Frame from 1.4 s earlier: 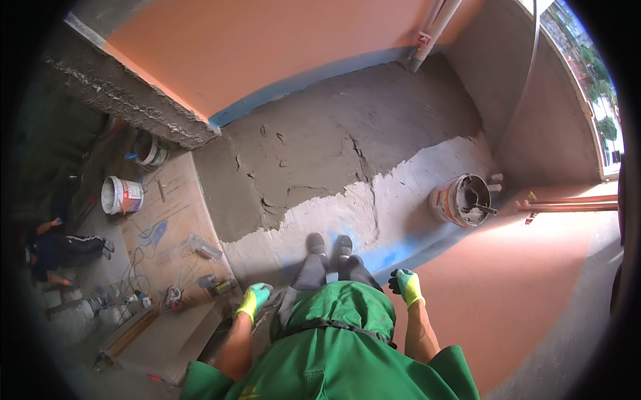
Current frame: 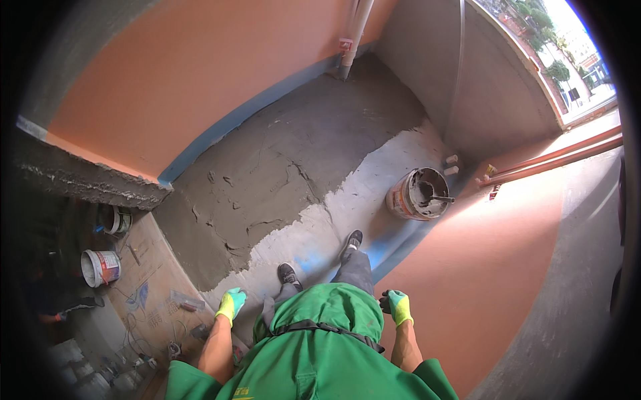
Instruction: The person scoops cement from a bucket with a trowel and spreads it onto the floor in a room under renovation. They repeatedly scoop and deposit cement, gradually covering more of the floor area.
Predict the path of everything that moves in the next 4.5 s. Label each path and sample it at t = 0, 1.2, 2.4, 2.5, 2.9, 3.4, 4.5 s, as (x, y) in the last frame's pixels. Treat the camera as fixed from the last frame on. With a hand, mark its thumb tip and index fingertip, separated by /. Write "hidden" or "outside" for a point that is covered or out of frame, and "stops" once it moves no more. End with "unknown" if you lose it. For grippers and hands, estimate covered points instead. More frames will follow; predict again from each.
left hand: (243, 293)/(246, 297) (284, 252)/(288, 254) (290, 256)/(294, 258) (289, 250)/(293, 252) (282, 248)/(287, 249) (306, 237)/(309, 241) (358, 254)/(359, 253)
right hand: (389, 292)/(383, 294) (427, 253)/(423, 258) (430, 206)/(424, 209) (430, 213)/(423, 215) (429, 231)/(424, 235) (455, 220)/(450, 223) (422, 178)/(422, 180)

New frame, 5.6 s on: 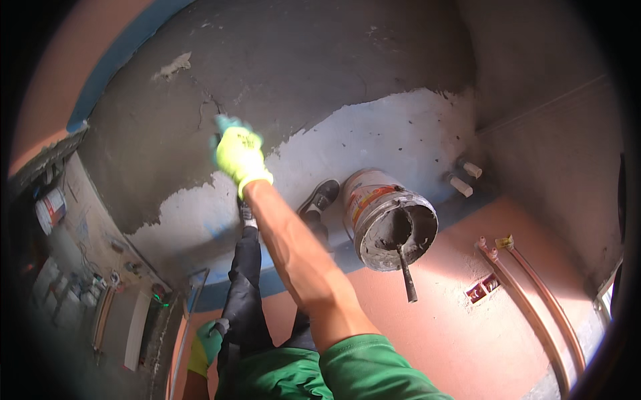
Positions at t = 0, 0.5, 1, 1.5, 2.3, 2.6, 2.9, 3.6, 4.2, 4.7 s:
orange bucket carrying handle: (346, 222) (346, 222) (336, 222) (367, 237) (424, 258) (425, 259) (423, 259) (424, 257) (436, 257) (395, 251)
left hand: (215, 326)/(220, 319) (227, 328)/(232, 325) (243, 310)/(242, 305) (374, 246)/(369, 241) (424, 276)/(421, 265) (424, 277)/(421, 267) (417, 279)/(415, 268) (421, 276)/(416, 272) (433, 271)/(428, 269) (389, 264)/(385, 258)
right hand: (222, 148)/(231, 137) (408, 164)/(408, 172) (397, 168)/(392, 181) (413, 168)/(402, 172) (427, 187)/(423, 193) (430, 191)/(426, 201) (437, 204)/(429, 211) (439, 198)/(434, 206) (422, 187)/(425, 195) (478, 163)/(447, 164)

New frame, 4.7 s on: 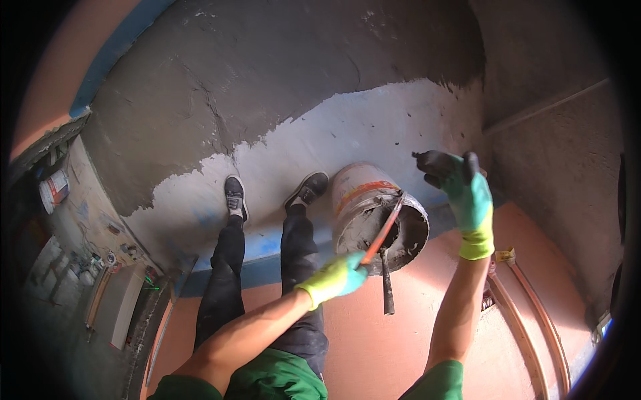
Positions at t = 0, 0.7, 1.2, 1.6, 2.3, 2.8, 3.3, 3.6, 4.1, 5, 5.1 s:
metal scoop trowel with black handle: (384, 253) (384, 253) (384, 253) (384, 253) (384, 253) (384, 253) (381, 248) (377, 246) (407, 261) (374, 254) (372, 251)
orange bucket carrying handle: (370, 255) (309, 231) hidden hidden hidden hidden hidden hidden hidden hidden hidden
left hand: (365, 269)/(363, 262) (217, 259)/(219, 251) (167, 247)/(172, 240) (165, 262)/(169, 256) (168, 260)/(173, 252) (166, 262)/(170, 255) (330, 293)/(333, 288) (350, 289)/(348, 292) (373, 319)/(365, 324) (347, 310)/(343, 313) (352, 306)/(350, 311)
right hand: (472, 157)/(435, 157) (367, 155)/(336, 142) (409, 303)/(435, 295) (354, 346)/(360, 344) (352, 322)/(367, 291) (366, 330)/(374, 317) (374, 245)/(364, 250) (352, 248)/(348, 254) (382, 272)/(373, 275) (341, 265)/(338, 267) (341, 269)/(337, 271)

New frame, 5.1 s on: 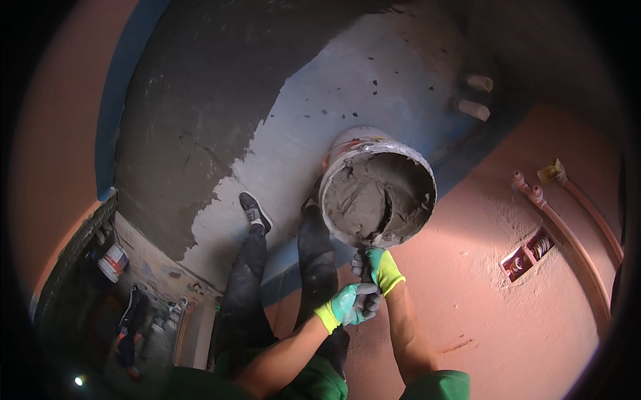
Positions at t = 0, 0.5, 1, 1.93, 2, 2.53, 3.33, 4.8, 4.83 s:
metal scoop trowel with black handle: (379, 220) (354, 207) (368, 190) (224, 232) (138, 235) (87, 245) (368, 262) (387, 179) (388, 180)
left hand: (373, 287)/(371, 294) (351, 288)/(349, 291) (347, 279)/(345, 276) (296, 309)/(294, 303) (255, 307)/(256, 302) (143, 274)/(142, 271) (296, 317)/(291, 318) (350, 248)/(344, 239) (351, 250)/(344, 242)
right hand: (361, 248)/(356, 251) (347, 236)/(344, 242) (350, 221)/(345, 229) (256, 278)/(250, 279) (186, 290)/(190, 287) (107, 274)/(114, 274) (330, 268)/(320, 269) (368, 199)/(368, 216) (369, 201)/(369, 218)

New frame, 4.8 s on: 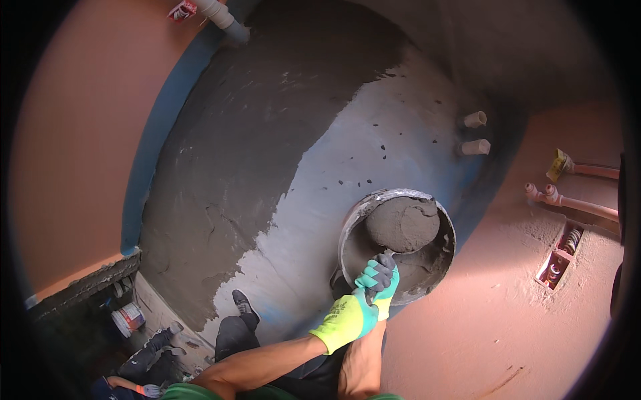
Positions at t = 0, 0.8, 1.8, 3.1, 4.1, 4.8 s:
metal scoop trowel with black handle: (402, 227) (123, 236) (242, 271) (410, 236) (161, 279) (299, 283)
left hand: (372, 305)/(366, 299) (180, 342)/(184, 335) (218, 358)/(223, 352) (367, 291)/(362, 291) (211, 337)/(215, 340) (265, 373)/(270, 372)
right hand: (387, 255)/(389, 272) (155, 292)/(159, 301) (219, 315)/(209, 319) (384, 251)/(376, 251) (171, 312)/(176, 321) (270, 327)/(261, 327)

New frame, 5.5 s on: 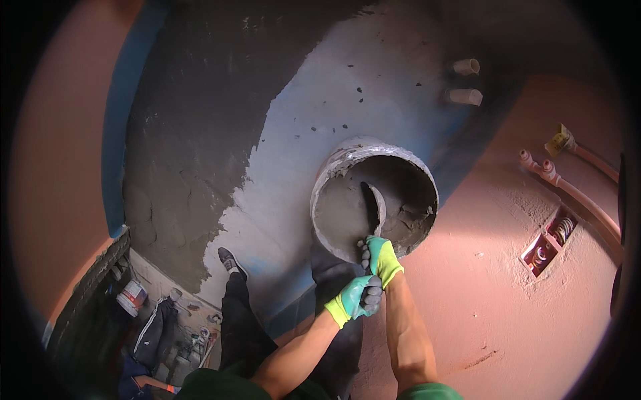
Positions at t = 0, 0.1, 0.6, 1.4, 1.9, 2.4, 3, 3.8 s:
metal scoop trowel with black handle: (375, 212) (371, 208) (352, 192) (352, 220) (145, 281) (147, 269) (391, 232) (360, 179)
left hand: (376, 276)/(365, 284) (371, 273)/(366, 281) (346, 260)/(346, 265) (326, 331)/(320, 323) (191, 327)/(192, 326) (195, 327)/(193, 326) (331, 299)/(329, 305) (356, 223)/(349, 215)
right hand: (365, 239)/(359, 243) (360, 235)/(355, 237) (345, 213)/(344, 219) (334, 278)/(327, 290) (160, 308)/(165, 311) (165, 302)/(170, 305) (365, 244)/(355, 244) (354, 186)/(349, 190)

